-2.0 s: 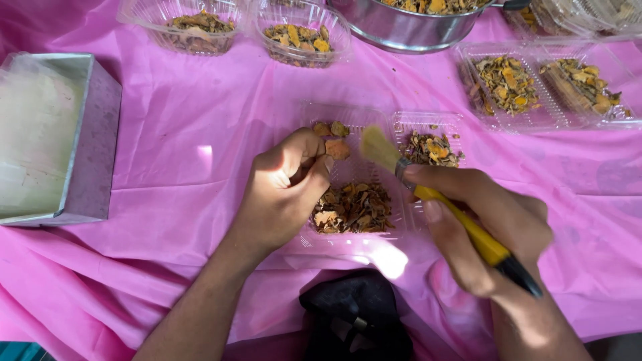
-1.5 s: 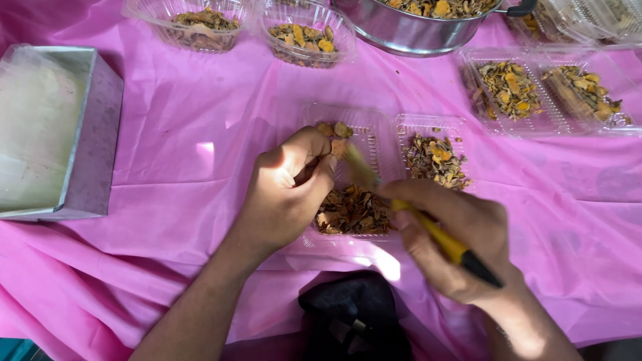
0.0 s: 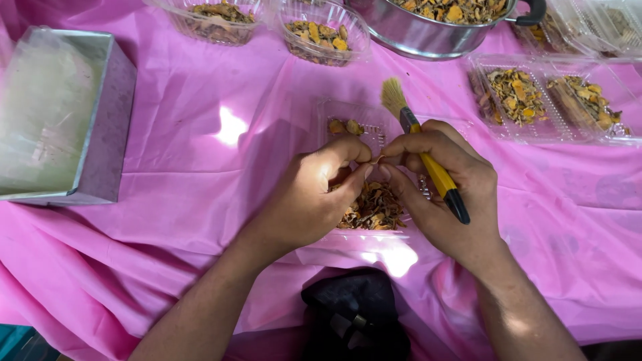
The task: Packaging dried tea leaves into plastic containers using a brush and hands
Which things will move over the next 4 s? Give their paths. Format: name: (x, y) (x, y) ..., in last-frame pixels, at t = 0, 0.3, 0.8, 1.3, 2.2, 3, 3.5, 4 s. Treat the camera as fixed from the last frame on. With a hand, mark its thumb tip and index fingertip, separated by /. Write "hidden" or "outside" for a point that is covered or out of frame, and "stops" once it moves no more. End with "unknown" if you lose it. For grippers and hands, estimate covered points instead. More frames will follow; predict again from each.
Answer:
yellow-handled brush: (427, 155) (434, 171) (461, 185) (433, 227) (462, 230) (522, 231) (456, 242) (484, 196)
tan dried slice: (375, 161) (381, 168) (367, 169) (348, 154) (353, 146) (413, 128) (368, 141) (358, 134)
left hand: (368, 171)/(373, 172) (363, 167)/(370, 174) (352, 192)/(353, 183) (351, 175)/(348, 174) (346, 162)/(350, 161) (402, 135)/(411, 140) (353, 146)/(366, 144) (344, 142)/(347, 146)
right hand: (380, 170)/(385, 151) (394, 181)/(394, 171) (448, 183)/(429, 162) (431, 227)/(409, 199) (468, 237)/(445, 198) (533, 236)/(511, 199) (443, 235)/(418, 209) (486, 192)/(467, 147)

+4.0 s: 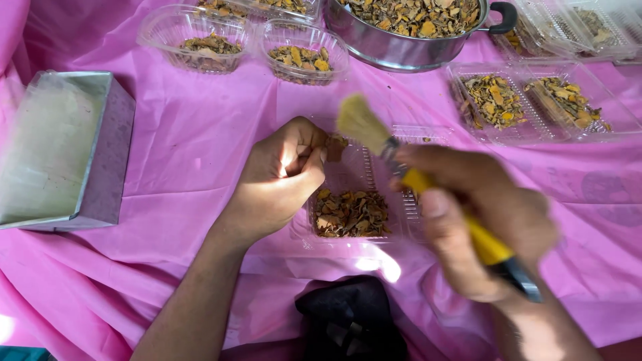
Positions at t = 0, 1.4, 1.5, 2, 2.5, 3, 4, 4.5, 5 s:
yellow-handled brush: (436, 199) (417, 222) (442, 180) (384, 120) (373, 140) (343, 190) (421, 166) (411, 164) (463, 235)
tan dried slice: (334, 148) (327, 147) (335, 149) (351, 141) (339, 134) stops
curled tan dried slice: hidden hidden hidden hidden hidden hidden (366, 182) (357, 172) hidden
left hand: (321, 156)/(323, 160) (319, 156)/(331, 156) (331, 155)/(333, 157) (317, 158)/(331, 151) (305, 162)/(329, 139) (306, 160)/(311, 157) (342, 182)/(349, 188) (346, 179)/(351, 185) (325, 185)/(342, 173)
right hand: (435, 195)/(420, 155) (405, 215)/(380, 196) (436, 162)/(412, 150) (351, 140)/(350, 137) (373, 162)/(331, 152) (317, 231)/(314, 228) (379, 182)/(382, 172) (368, 167)/(373, 167) (453, 243)/(444, 200)

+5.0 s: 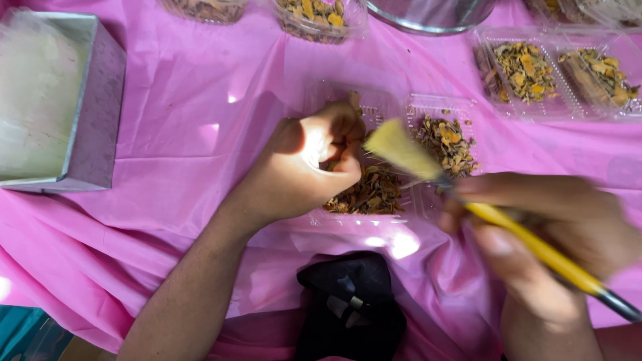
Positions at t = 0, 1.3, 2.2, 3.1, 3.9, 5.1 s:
yellow-handled brush: (497, 221) (435, 205) (454, 208) (425, 143) (477, 183) (449, 205)
curled tan dried slice: hidden (353, 133) (360, 137) (380, 132) (366, 136) (349, 120)
left hand: (339, 158)/(359, 144) (339, 152)/(347, 144) (336, 157)/(345, 149) (358, 149)/(362, 144) (336, 154)/(342, 151) (326, 130)/(347, 122)
right hand: (485, 229)/(476, 180) (422, 200)/(406, 180) (438, 197)/(422, 179) (394, 150)/(388, 133) (455, 172)/(441, 148) (441, 195)/(440, 164)

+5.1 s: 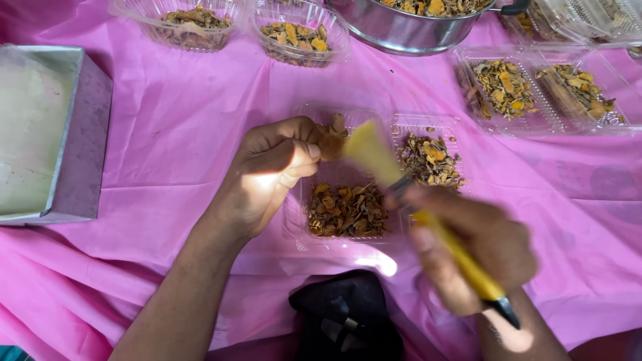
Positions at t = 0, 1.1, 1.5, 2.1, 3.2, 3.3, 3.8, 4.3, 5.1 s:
yellow-handled brush: (431, 226) (405, 166) (385, 100) (392, 197) (412, 184) (408, 185) (415, 177) (430, 187) (419, 234)
curled tan dried slice: (330, 146) (345, 161) (346, 113) hidden (362, 139) stops
orange dried slice: hidden hidden hidden hidden (363, 194) (361, 194) (363, 189) (358, 182) (343, 152)
left hand: (309, 155)/(330, 146) (329, 173)/(337, 173) (305, 141)/(302, 129) (305, 158)/(310, 139) (352, 199)/(350, 201) (347, 199)/(343, 204) (349, 192)/(352, 197) (348, 193)/(347, 199) (329, 174)/(330, 175)
right hand: (422, 216)/(421, 185) (362, 167)/(359, 154) (361, 110)/(363, 110) (369, 223)/(355, 218) (375, 199)/(372, 193) (374, 197)/(369, 192) (370, 189)/(368, 180) (401, 184)/(385, 171) (413, 221)/(399, 190)

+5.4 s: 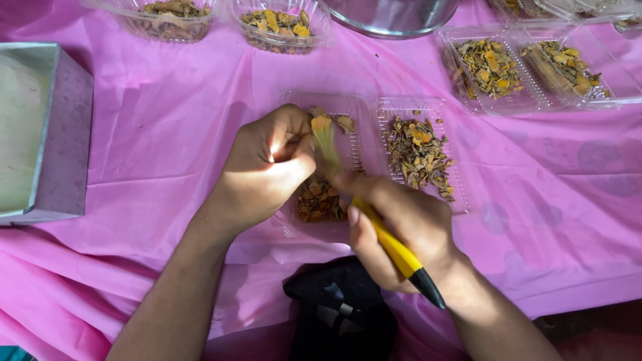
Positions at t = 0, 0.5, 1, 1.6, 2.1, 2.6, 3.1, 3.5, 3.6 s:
yellow-handled brush: (373, 221) (388, 203) (408, 226) (408, 229) (425, 181) (388, 158) (389, 164) (408, 204) (388, 208)
orange dried slice: (321, 125) (318, 119) (323, 129) (323, 131) (327, 133) (338, 153) (345, 157) (325, 142) hidden
left hand: (311, 149)/(312, 151) (308, 144)/(307, 152) (308, 155)/(304, 157) (309, 156)/(308, 155) (316, 152)/(311, 157) (333, 157)/(331, 172) (337, 165)/(341, 175) (314, 163)/(311, 158) (316, 161)/(310, 157)
right hand: (368, 208)/(355, 182) (374, 204)/(370, 168) (383, 203)/(373, 179) (380, 206)/(364, 188) (402, 173)/(388, 154) (348, 159)/(346, 138) (352, 162)/(354, 170) (388, 199)/(388, 152) (380, 204)/(369, 169)

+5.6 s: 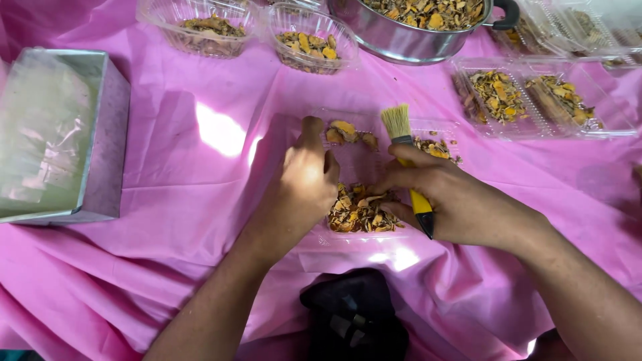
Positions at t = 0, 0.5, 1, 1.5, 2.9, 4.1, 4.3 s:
yellow-handled brush: (411, 172) (393, 178) (399, 174) (441, 160) (511, 215) (482, 234) (460, 238)
brown dried slice: hidden hidden hidden (387, 184) (374, 161) (371, 159) (369, 157)
left hand: (318, 148)/(327, 144) (334, 160)/(331, 145) (338, 160)/(337, 134) (363, 170)/(366, 176) (366, 171)/(359, 181) stops
right hand: (382, 217)/(372, 204) (367, 224)/(357, 211) (376, 218)/(365, 210) (392, 186)/(390, 177) (523, 213)/(481, 170) (469, 214)/(435, 194) (440, 214)/(414, 204)

